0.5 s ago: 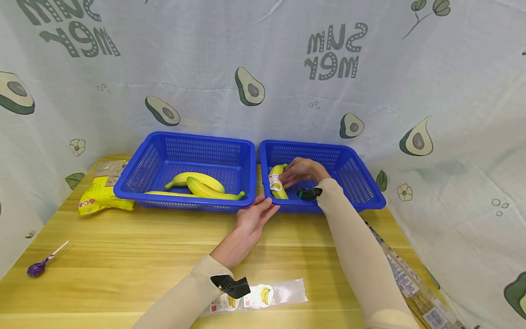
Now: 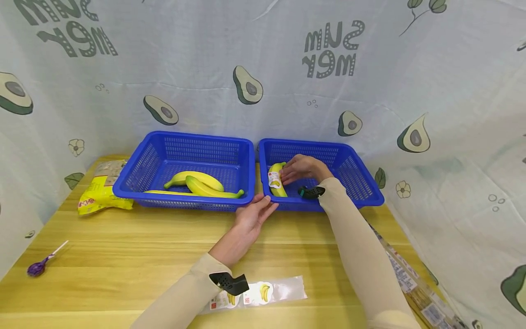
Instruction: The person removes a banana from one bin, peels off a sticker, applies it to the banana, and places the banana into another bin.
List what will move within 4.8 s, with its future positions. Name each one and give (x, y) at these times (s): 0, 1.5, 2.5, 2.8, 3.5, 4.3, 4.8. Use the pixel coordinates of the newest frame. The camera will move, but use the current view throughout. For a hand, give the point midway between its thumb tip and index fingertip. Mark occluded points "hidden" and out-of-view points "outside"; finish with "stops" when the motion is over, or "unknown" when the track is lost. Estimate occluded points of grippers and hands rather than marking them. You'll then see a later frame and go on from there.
left hand: (277, 198) (257, 214) (212, 213) (198, 209) (167, 201) (140, 192) (130, 189)
right hand: (291, 174) (287, 154) (248, 153) (241, 153) (226, 155) (222, 161) (220, 165)

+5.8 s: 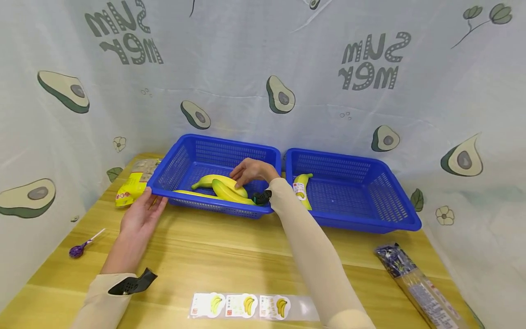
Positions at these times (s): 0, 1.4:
right hand: (240, 183) (244, 169)

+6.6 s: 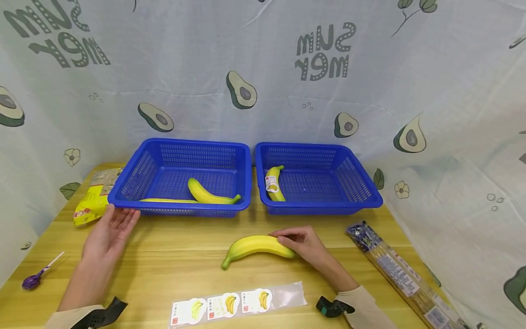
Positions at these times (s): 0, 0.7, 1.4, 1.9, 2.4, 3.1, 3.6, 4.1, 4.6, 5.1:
white banana-print sticker: (256, 301) (256, 301) (256, 301) (256, 301) (256, 301) (256, 301) (258, 306) (258, 288) (258, 275) (262, 271)
sticker backing strip: (239, 303) (239, 303) (239, 303) (239, 303) (237, 304) (236, 305) (241, 309) (243, 294) (246, 284) (249, 279)
right hand: (284, 239) (283, 239) (283, 238) (283, 239) (283, 240) (282, 240) (283, 238) (280, 240) (269, 257) (265, 269)

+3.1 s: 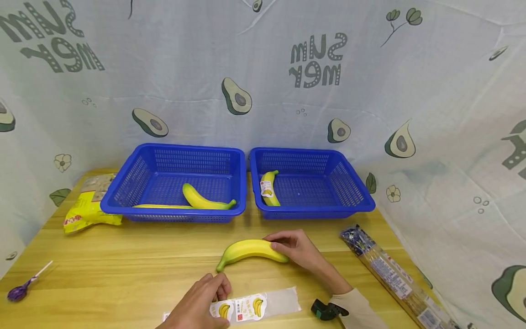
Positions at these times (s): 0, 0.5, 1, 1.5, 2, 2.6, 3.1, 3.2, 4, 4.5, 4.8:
white banana-print sticker: (251, 308) (255, 311) (255, 292) (255, 279) (258, 275) (260, 273) (260, 276) (260, 276) (262, 276) stops
sticker backing strip: (233, 311) (238, 315) (240, 299) (243, 289) (246, 284) (246, 281) (246, 282) (246, 282) stops
left hand: (238, 313) (247, 312) (250, 296) (254, 285) (258, 277) stops
right hand: (278, 244) (279, 242) (277, 244) (266, 261) (262, 273) (261, 270) (262, 272) (262, 271) (266, 271) stops

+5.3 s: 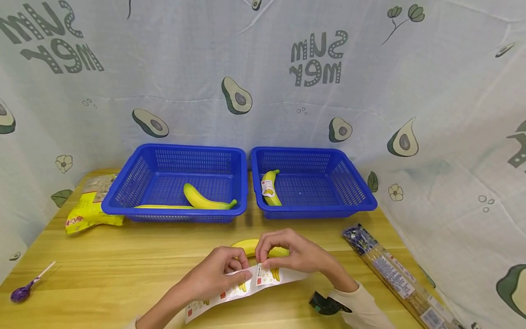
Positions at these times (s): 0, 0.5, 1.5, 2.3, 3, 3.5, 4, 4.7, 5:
white banana-print sticker: (269, 274) (270, 274) (272, 273) (271, 265) (266, 260) (262, 252) (260, 247) stops
sticker backing strip: (252, 281) (253, 287) (254, 298) stops
left hand: (259, 279) (262, 283) (263, 294) (267, 293) (262, 266) (258, 257) (256, 254) stops
right hand: (271, 267) (273, 265) (274, 265) (272, 261) (273, 255) (276, 247) (273, 240) stops

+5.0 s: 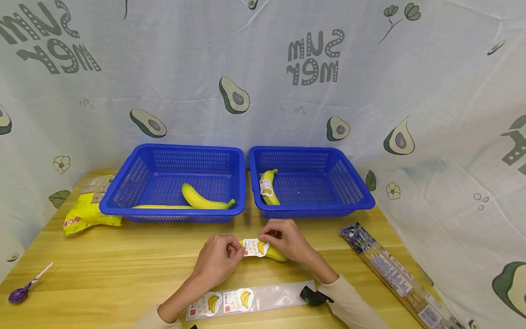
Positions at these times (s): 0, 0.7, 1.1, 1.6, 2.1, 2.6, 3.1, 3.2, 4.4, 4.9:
right hand: (268, 240) (268, 240) (268, 240) (266, 246) (265, 252) stops

